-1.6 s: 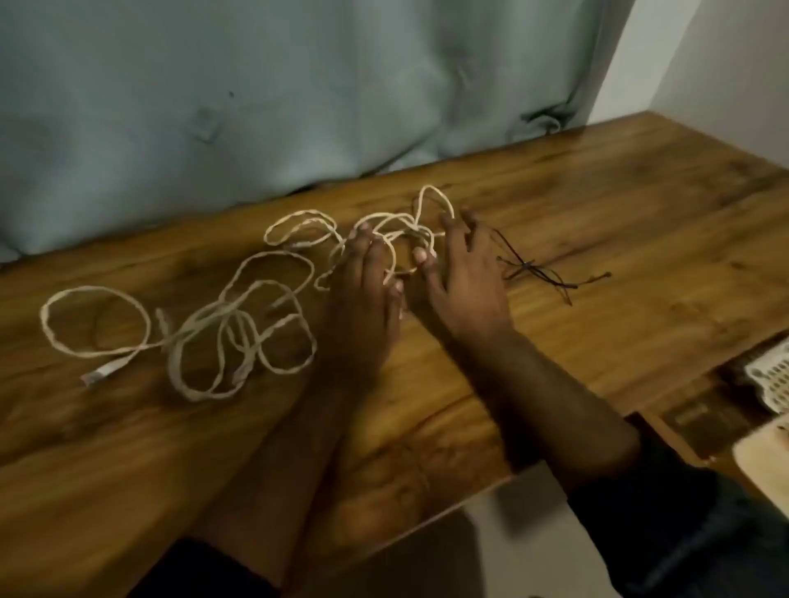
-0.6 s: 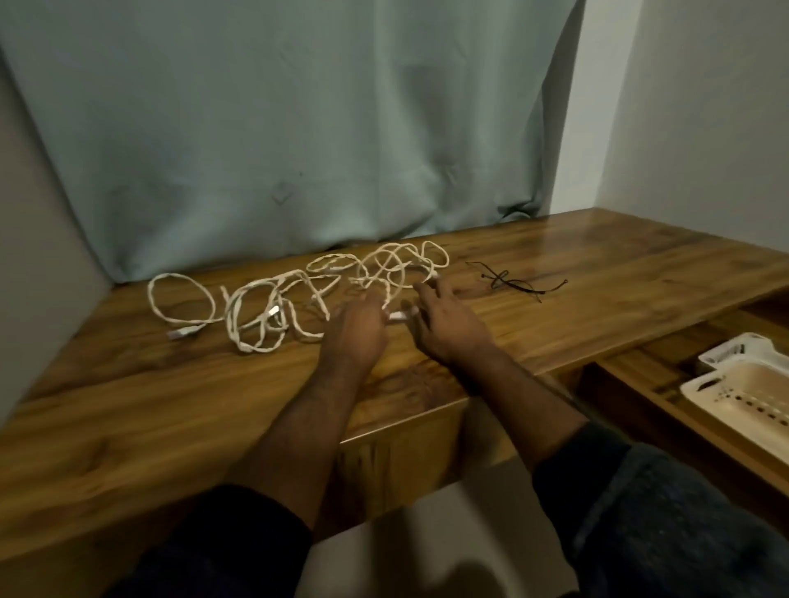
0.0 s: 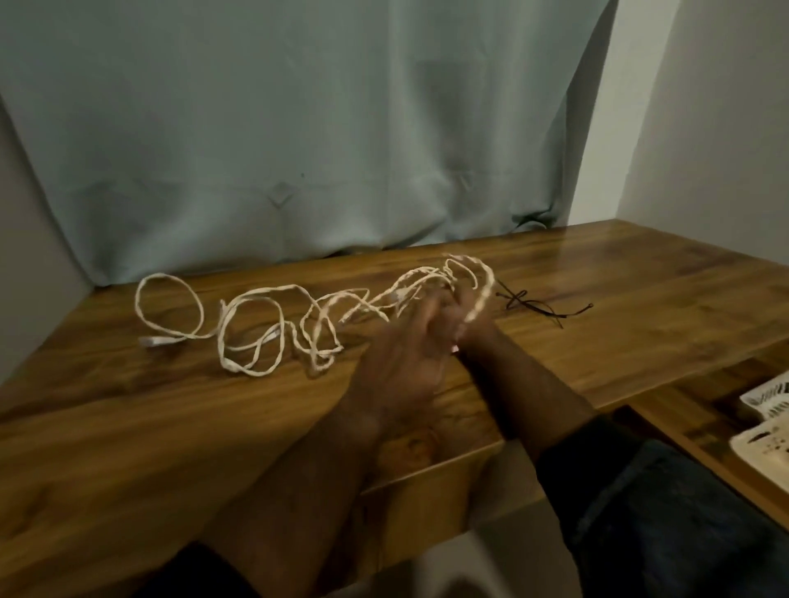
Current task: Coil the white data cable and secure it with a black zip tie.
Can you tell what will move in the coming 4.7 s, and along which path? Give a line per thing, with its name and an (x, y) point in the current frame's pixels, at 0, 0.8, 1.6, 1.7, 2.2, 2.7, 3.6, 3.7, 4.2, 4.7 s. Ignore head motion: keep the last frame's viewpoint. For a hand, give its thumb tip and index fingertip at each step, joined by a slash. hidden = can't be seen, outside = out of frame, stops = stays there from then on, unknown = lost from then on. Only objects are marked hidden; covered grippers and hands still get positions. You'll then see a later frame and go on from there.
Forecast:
smooth white data cable: (454, 284) (454, 271) (439, 311) (429, 299) (478, 274) (463, 288) (437, 313) (436, 313) (458, 297) (429, 292)
twisted white cable: (274, 327) (226, 323) stops
left hand: (459, 338)/(465, 313) (370, 286)/(319, 256) (405, 251)/(415, 241) (363, 213)/(384, 223) (467, 297)/(471, 296) (492, 326)/(489, 317) (430, 272)/(432, 305) (425, 270)/(425, 301) (455, 278)/(460, 295) (405, 257)/(415, 274)
right hand: (425, 294)/(422, 300) (447, 266)/(436, 281) (403, 314)/(421, 335) (404, 314)/(418, 335) (502, 286)/(489, 310) (467, 298)/(456, 304) (464, 294)/(461, 300) (459, 297)/(450, 291) (485, 294)/(472, 296) (448, 296)/(426, 317)

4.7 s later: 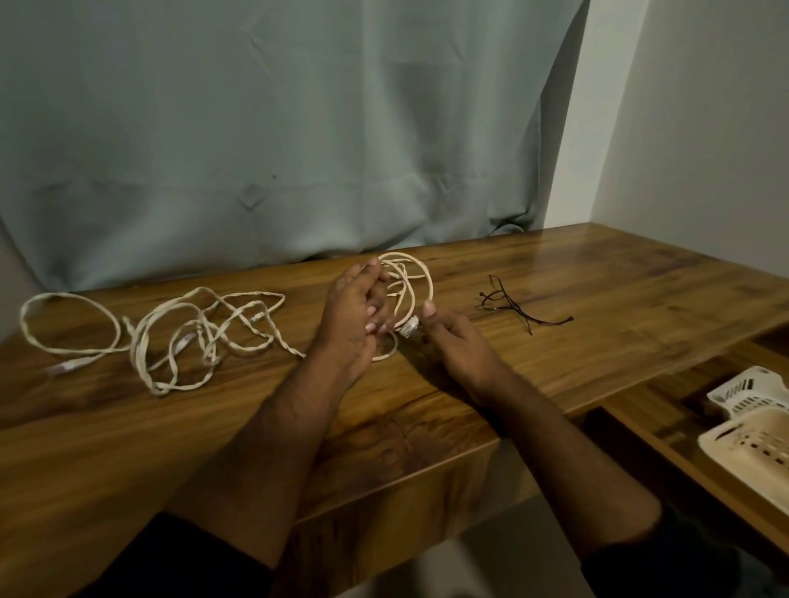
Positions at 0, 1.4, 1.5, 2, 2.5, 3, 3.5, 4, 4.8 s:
smooth white data cable: (404, 296) (421, 315) (422, 314) (422, 325) (440, 315) (387, 314) (396, 317) (413, 308) (414, 313)
left hand: (378, 261)/(388, 278) (413, 273)/(422, 294) (416, 275)/(425, 294) (414, 273)/(430, 292) (466, 302)/(459, 294) (355, 246)/(370, 260) (384, 260)/(382, 283) (405, 294)/(401, 314) (352, 243)/(363, 235)
right hand: (422, 300)/(400, 322) (445, 299)/(427, 305) (443, 300)/(431, 288) (428, 308)/(421, 340) (432, 309)/(415, 304) (392, 346)/(391, 355) (417, 333)/(423, 325) (425, 297)/(442, 302) (444, 355)/(441, 326)

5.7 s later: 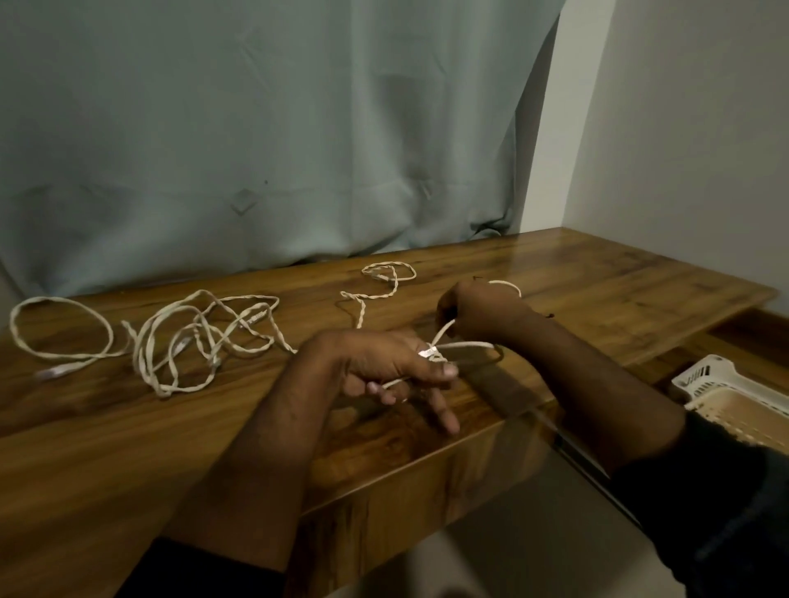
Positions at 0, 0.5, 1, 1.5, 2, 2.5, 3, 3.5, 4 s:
smooth white data cable: (434, 350) (404, 298) (409, 291) (400, 295) (377, 288) (398, 339) (401, 298) (388, 290) (403, 290)
left hand: (451, 367)/(446, 388) (415, 305)/(410, 304) (399, 308)/(414, 273) (421, 256)/(433, 279) (342, 237)/(375, 238) (413, 320)/(426, 335) (420, 268)/(435, 270) (381, 260)/(413, 258) (435, 275)/(441, 282)
right hand: (445, 330)/(439, 331) (430, 307)/(441, 317) (417, 320)/(464, 321) (400, 339)/(402, 296) (426, 328)/(441, 362) (431, 358)/(449, 347) (460, 275)/(446, 294) (436, 363)/(437, 372) (455, 267)/(443, 280)

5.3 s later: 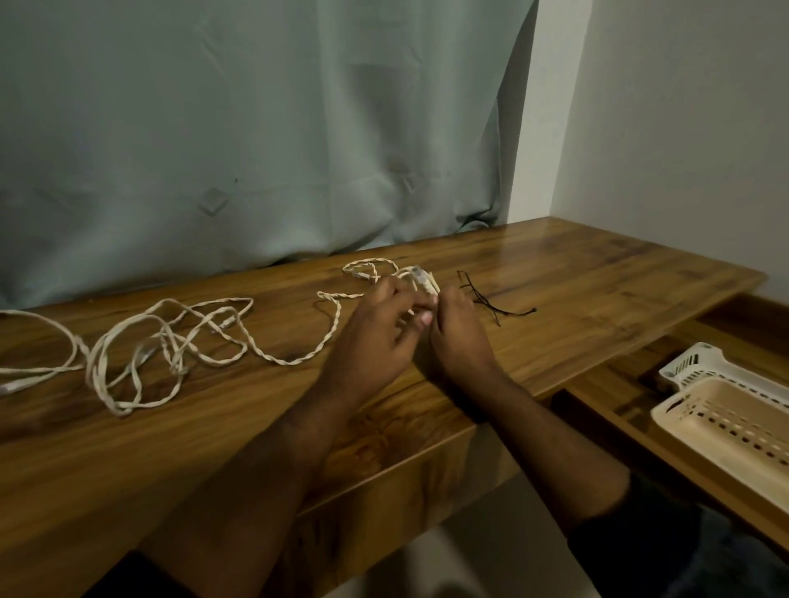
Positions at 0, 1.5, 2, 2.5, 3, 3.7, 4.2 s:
smooth white data cable: (417, 287) (448, 323) (471, 315) (469, 313) (466, 313) (445, 308) (418, 295)
black zip tie: (499, 309) hidden (506, 308) (501, 304) (506, 294) (485, 306) (449, 293)
left hand: (428, 311)/(433, 296) (436, 292)/(448, 307) (454, 283)/(463, 296) (448, 283)/(462, 301) (447, 282)/(459, 297) (439, 275)/(436, 278) (399, 270)/(401, 269)
right hand: (423, 306)/(425, 312) (509, 285)/(487, 293) (505, 311)/(505, 306) (502, 301)/(501, 294) (514, 291)/(513, 287) (499, 271)/(501, 291) (460, 296)/(462, 299)

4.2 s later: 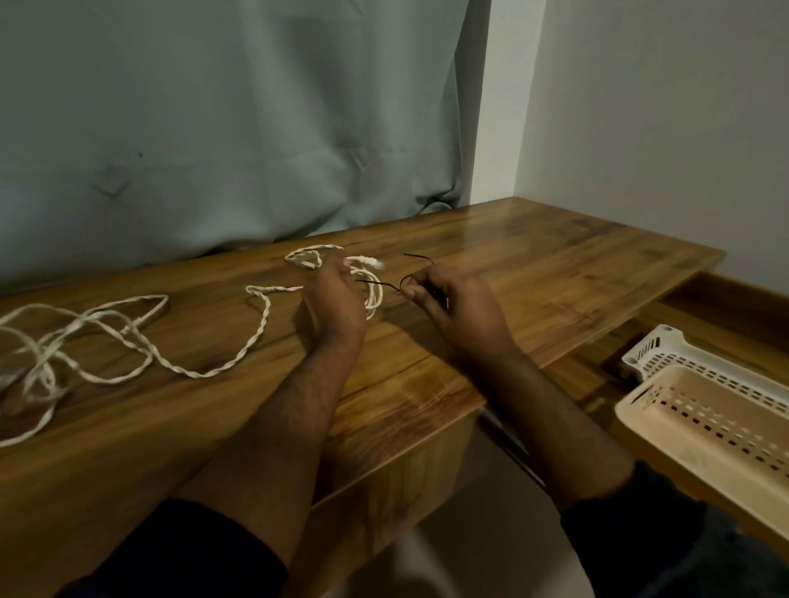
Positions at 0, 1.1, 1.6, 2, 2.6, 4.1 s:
smooth white data cable: (362, 286) (418, 317) (432, 316) (442, 316) (429, 310) (418, 304)
black zip tie: (388, 285) (421, 273) (426, 278) (454, 279) (434, 275) (431, 273)
left hand: (338, 259)/(343, 257) (411, 272)/(429, 281) (434, 278)/(442, 262) (450, 286)/(457, 275) (437, 281)/(429, 237) (428, 283)/(416, 228)
right hand: (407, 287)/(410, 290) (421, 277)/(426, 283) (442, 271)/(445, 277) (452, 255)/(456, 269) (441, 260)/(436, 268) (433, 278)/(431, 271)

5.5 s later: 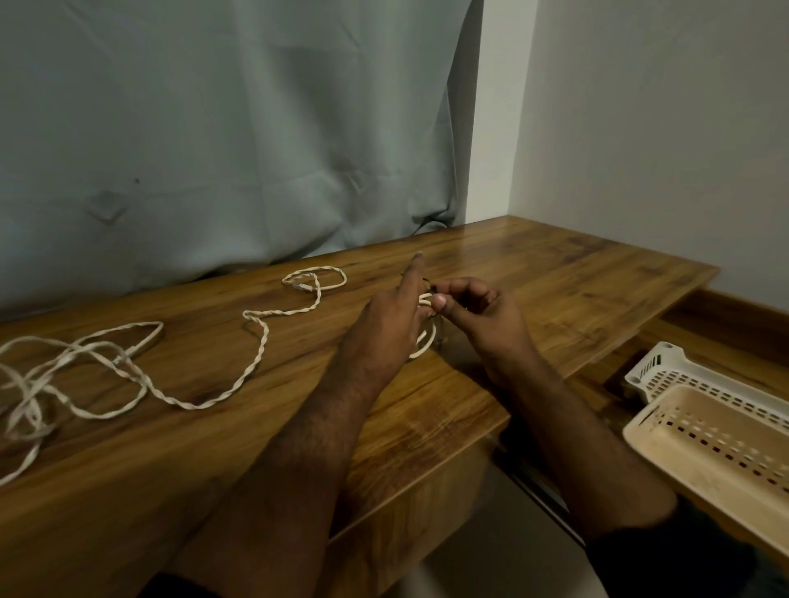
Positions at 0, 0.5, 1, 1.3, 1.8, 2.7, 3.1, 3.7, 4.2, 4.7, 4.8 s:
smooth white data cable: (422, 325) (419, 326) (421, 328) (420, 332) (423, 334) (445, 345) (422, 333) (438, 331) (429, 327) (421, 323) (420, 322)
black zip tie: (432, 292) (428, 294) (432, 303) (434, 306) (440, 303) (470, 320) (437, 291) (455, 294) (447, 294) (437, 301) (436, 304)
left hand: (429, 307)/(418, 247) (427, 310)/(421, 244) (429, 313)/(429, 245) (431, 316)/(441, 288) (436, 311)/(440, 300) (457, 330)/(461, 312) (436, 311)/(434, 301) (452, 312)/(450, 300) (442, 307)/(442, 297) (431, 311)/(435, 291) (430, 310)/(433, 288)
right hand: (437, 302)/(436, 290) (433, 304)/(429, 291) (433, 296)/(434, 295) (431, 296)/(430, 302) (440, 292)/(436, 300) (503, 270)/(491, 278) (437, 293)/(437, 298) (461, 283)/(459, 289) (456, 280)/(454, 287) (443, 286)/(436, 289) (442, 287)/(435, 283)

